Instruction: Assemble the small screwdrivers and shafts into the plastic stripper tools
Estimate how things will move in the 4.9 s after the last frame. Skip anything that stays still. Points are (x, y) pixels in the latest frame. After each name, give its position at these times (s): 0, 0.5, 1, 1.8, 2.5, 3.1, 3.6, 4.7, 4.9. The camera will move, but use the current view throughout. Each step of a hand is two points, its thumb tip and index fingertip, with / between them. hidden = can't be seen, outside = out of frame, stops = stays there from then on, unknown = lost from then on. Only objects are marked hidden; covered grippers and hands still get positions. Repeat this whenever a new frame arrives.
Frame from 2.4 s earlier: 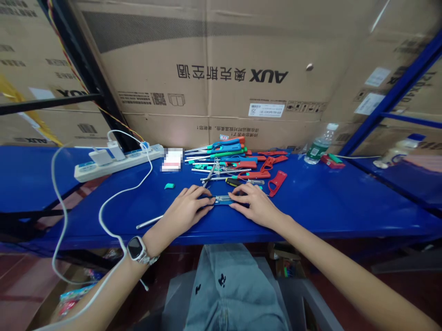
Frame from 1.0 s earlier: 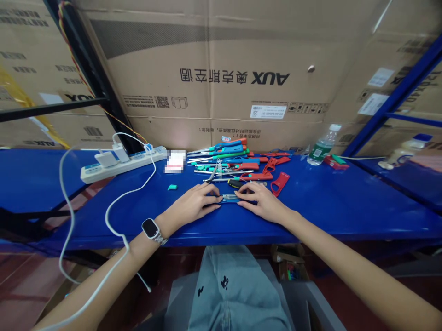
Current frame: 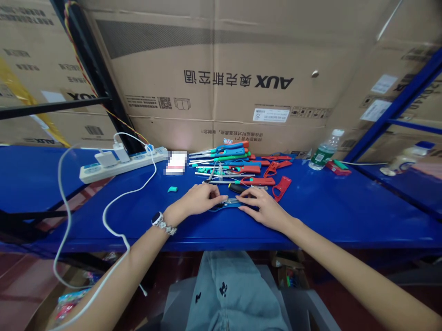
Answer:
open blue tool body with metal shaft: (231, 202) (231, 203) (229, 203) (234, 202) (231, 200) (215, 201) (211, 201) stops
left hand: (226, 199)/(217, 203) (227, 202)/(219, 203) (223, 204)/(219, 202) (228, 206)/(232, 204) (234, 202)/(235, 194) (206, 209)/(205, 204) (204, 203)/(208, 202) stops
right hand: (240, 207)/(232, 200) (240, 207)/(232, 201) (239, 208)/(233, 202) (242, 208)/(237, 198) (237, 202)/(234, 193) (222, 199)/(219, 197) (216, 198)/(210, 199) (214, 199)/(205, 198) (214, 199)/(205, 198)

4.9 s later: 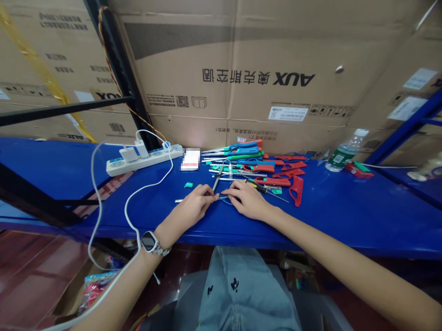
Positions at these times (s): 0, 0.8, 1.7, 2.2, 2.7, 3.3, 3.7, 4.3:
open blue tool body with metal shaft: (224, 197) (224, 196) (243, 196) stops
blue plastic casing half: hidden hidden hidden hidden hidden (248, 184) (256, 173) hidden
left hand: (216, 200)/(222, 201) (216, 197)/(219, 193) (248, 162)/(250, 164) (231, 156)/(233, 158) (228, 156)/(229, 151) (231, 175)/(229, 180) (225, 176)/(226, 178) (212, 162)/(213, 164)
right hand: (228, 195)/(219, 194) (232, 188)/(226, 189) (269, 177)/(265, 178) (241, 163)/(239, 164) (251, 165)/(250, 163) (242, 192)/(236, 180) (249, 178)/(247, 170) (249, 170)/(246, 167)

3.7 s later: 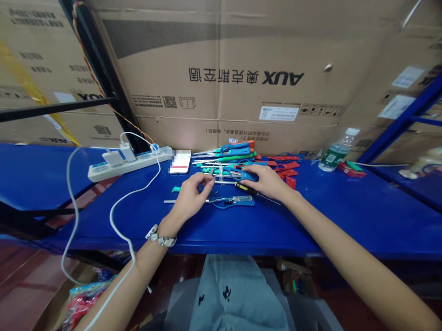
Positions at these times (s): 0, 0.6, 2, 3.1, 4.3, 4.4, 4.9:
open blue tool body with metal shaft: (234, 200) (234, 200) (234, 200) (234, 200) (223, 201) stops
small green trigger piece: hidden hidden (223, 169) (228, 184) (229, 190) stops
left hand: (214, 180)/(215, 182) (201, 165)/(203, 168) (223, 176)/(221, 168) (227, 178)/(225, 178) (218, 197)/(219, 202) (217, 198)/(219, 203) (214, 199)/(215, 205)
right hand: (241, 181)/(238, 172) (240, 172)/(237, 170) (227, 165)/(229, 169) (226, 186)/(225, 181) (227, 194)/(226, 192) stops

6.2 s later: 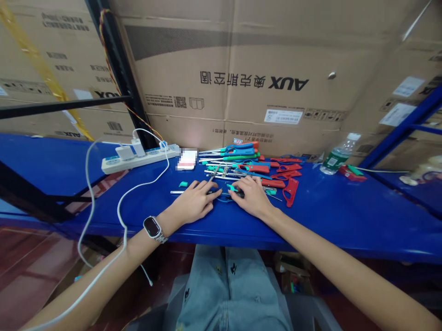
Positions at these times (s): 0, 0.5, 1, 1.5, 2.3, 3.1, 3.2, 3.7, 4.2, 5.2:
small green trigger piece: (233, 188) (226, 191) (223, 196) (222, 197) (228, 199) (223, 198) (224, 198) (227, 196) stops
left hand: (212, 200)/(223, 193) (221, 191)/(227, 188) (218, 193)/(224, 195) (217, 192)/(224, 194) (223, 197)/(228, 197) (215, 197)/(218, 201) (214, 197)/(215, 201) (217, 193)/(217, 195) (218, 193)/(218, 196) (219, 193)/(221, 196)
right hand: (229, 190)/(231, 190) (224, 195)/(224, 193) (236, 190)/(230, 192) (236, 202)/(230, 195) (238, 203)/(237, 201) (228, 200)/(224, 197) (228, 199)/(225, 199) (226, 197)/(227, 197) (227, 198)/(224, 196) (229, 196)/(228, 196)

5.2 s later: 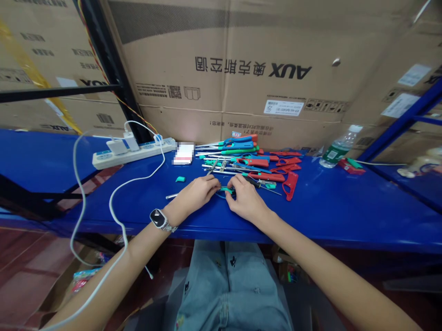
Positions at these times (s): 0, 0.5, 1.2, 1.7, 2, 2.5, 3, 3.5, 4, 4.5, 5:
open blue tool body with metal shaft: (222, 193) (223, 193) (224, 195) (228, 194) (227, 195) (229, 195) (232, 193) (236, 194) (236, 196) (237, 195) (238, 192)
left hand: (218, 187)/(220, 190) (218, 187)/(220, 192) (214, 193)/(218, 195) (217, 201)/(220, 190) (216, 200)/(220, 190) (215, 200)/(220, 191) (236, 192)/(231, 188) (236, 199)/(234, 189) (234, 199)/(236, 190) (234, 198)/(236, 194) (231, 196)/(231, 197)
right hand: (228, 191)/(227, 191) (228, 191)/(228, 194) (229, 193)/(225, 188) (236, 190)/(227, 184) (241, 189)/(235, 186) (243, 191)/(239, 191) (241, 190)/(236, 189) (246, 192)/(238, 188) (248, 194)/(242, 192) (245, 200)/(239, 189) (245, 202)/(238, 185)

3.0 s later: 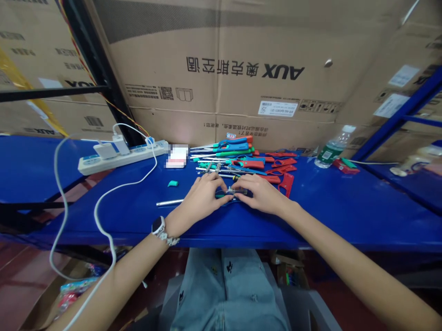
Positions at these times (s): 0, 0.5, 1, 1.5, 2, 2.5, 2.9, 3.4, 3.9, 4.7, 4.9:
open blue tool body with metal shaft: (227, 197) (231, 198) (231, 199) (232, 198) (233, 196) (231, 197) (223, 198) (212, 199) stops
left hand: (231, 196)/(225, 192) (230, 203)/(229, 193) (229, 203)/(231, 193) (228, 203)/(231, 198) (226, 200)/(226, 201) (226, 203)/(229, 193) (202, 196)/(210, 194) (202, 200)/(210, 199) (200, 198)/(208, 201) (198, 201)/(209, 199) (198, 201)/(209, 196)
right hand: (235, 194)/(231, 192) (241, 196)/(233, 192) (242, 197)/(237, 196) (240, 205)/(234, 193) (240, 206)/(232, 189) (235, 210)/(233, 191) (236, 211)/(233, 192) (211, 196)/(207, 195) (210, 195)/(211, 199) stops

